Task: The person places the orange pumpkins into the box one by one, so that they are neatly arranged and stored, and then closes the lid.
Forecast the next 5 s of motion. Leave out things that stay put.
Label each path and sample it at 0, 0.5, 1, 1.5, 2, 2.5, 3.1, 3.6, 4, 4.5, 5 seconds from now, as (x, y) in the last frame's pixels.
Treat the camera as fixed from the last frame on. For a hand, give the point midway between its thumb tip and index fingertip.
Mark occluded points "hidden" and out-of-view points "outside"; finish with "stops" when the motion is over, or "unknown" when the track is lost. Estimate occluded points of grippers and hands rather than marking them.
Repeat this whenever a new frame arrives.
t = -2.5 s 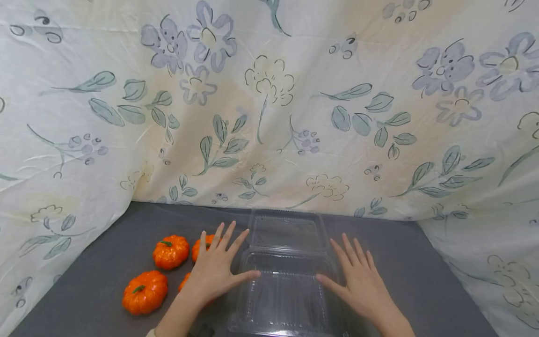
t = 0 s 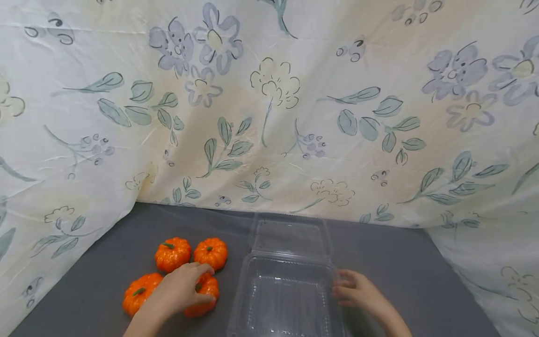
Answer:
small orange pumpkin: (203, 294) (223, 279) (230, 301) (234, 312) (232, 305) (232, 300) (232, 276) (256, 264) (273, 262) (282, 267) (282, 273)
left hand: (214, 292) (218, 289) (221, 299) (223, 303) (224, 301) (226, 292) (230, 271) (256, 263) (276, 261) (286, 265) (289, 275)

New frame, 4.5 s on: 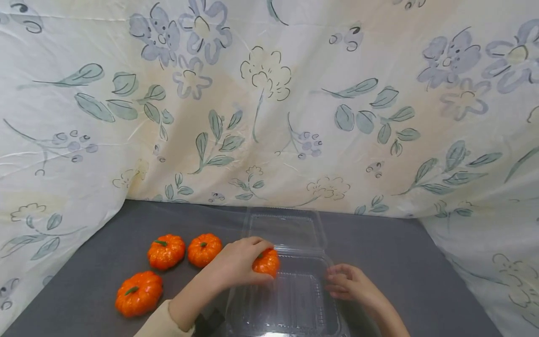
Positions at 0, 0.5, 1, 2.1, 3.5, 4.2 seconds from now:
small orange pumpkin: (264, 265) (267, 272) (265, 281) (261, 278) stops
left hand: (274, 264) (277, 274) (274, 285) (264, 279) (199, 283) (161, 283)

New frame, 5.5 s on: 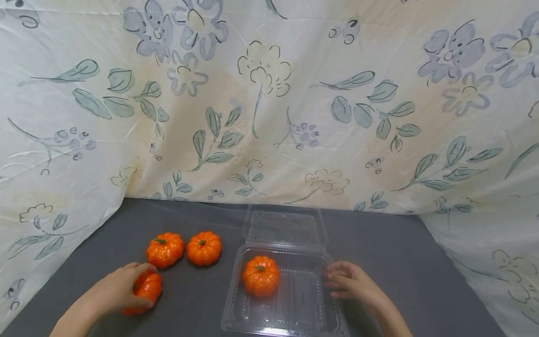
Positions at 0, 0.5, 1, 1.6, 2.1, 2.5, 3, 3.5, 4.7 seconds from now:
orange pumpkin with green stem: (145, 290) (145, 290) (148, 290) (152, 286) (174, 276) (198, 271) (234, 269) (266, 272) (305, 288)
left hand: (155, 290) (155, 290) (157, 290) (161, 286) (184, 277) (208, 273) (242, 272) (273, 274) (311, 294)

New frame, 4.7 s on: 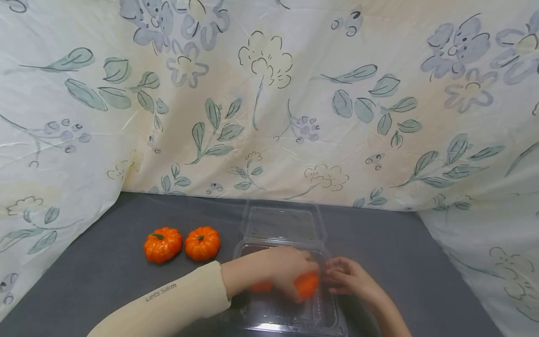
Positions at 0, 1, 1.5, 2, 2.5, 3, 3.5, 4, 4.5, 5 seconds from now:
left hand: (310, 289) (308, 287) (308, 288) (309, 288) (304, 272) (292, 265) (261, 262) (235, 257) (217, 252) (209, 247)

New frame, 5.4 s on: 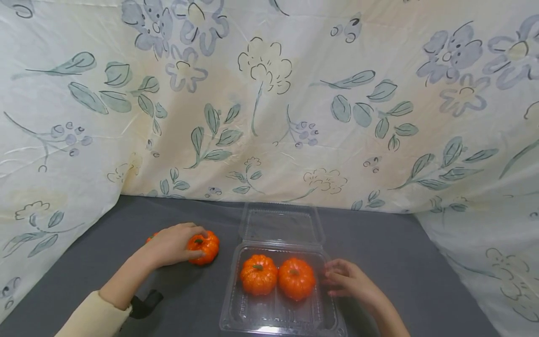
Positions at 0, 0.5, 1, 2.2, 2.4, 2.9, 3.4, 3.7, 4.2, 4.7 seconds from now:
small orange pumpkin: (203, 247) (205, 246) (205, 243) (208, 233) (209, 235) (211, 232) (218, 241) (226, 251) (238, 263) (243, 276)
left hand: (206, 249) (206, 252) (207, 247) (210, 236) (212, 236) (214, 236) (222, 246) (231, 254) (243, 268) (250, 280)

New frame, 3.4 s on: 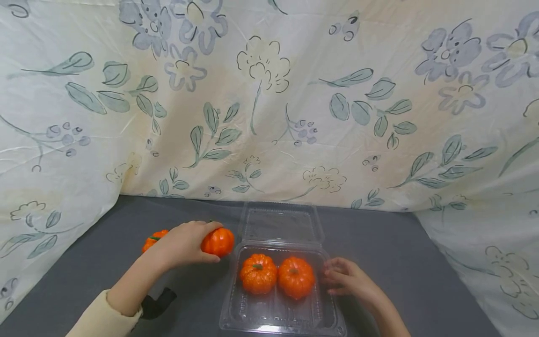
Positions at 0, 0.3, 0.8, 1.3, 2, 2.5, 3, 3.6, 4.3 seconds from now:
small orange pumpkin: (218, 242) (225, 252) (238, 264) (243, 278) (253, 288) (255, 299) (256, 303) stops
left hand: (221, 246) (231, 255) (243, 269) (250, 281) (261, 291) (264, 304) (265, 306) (265, 310) (247, 295)

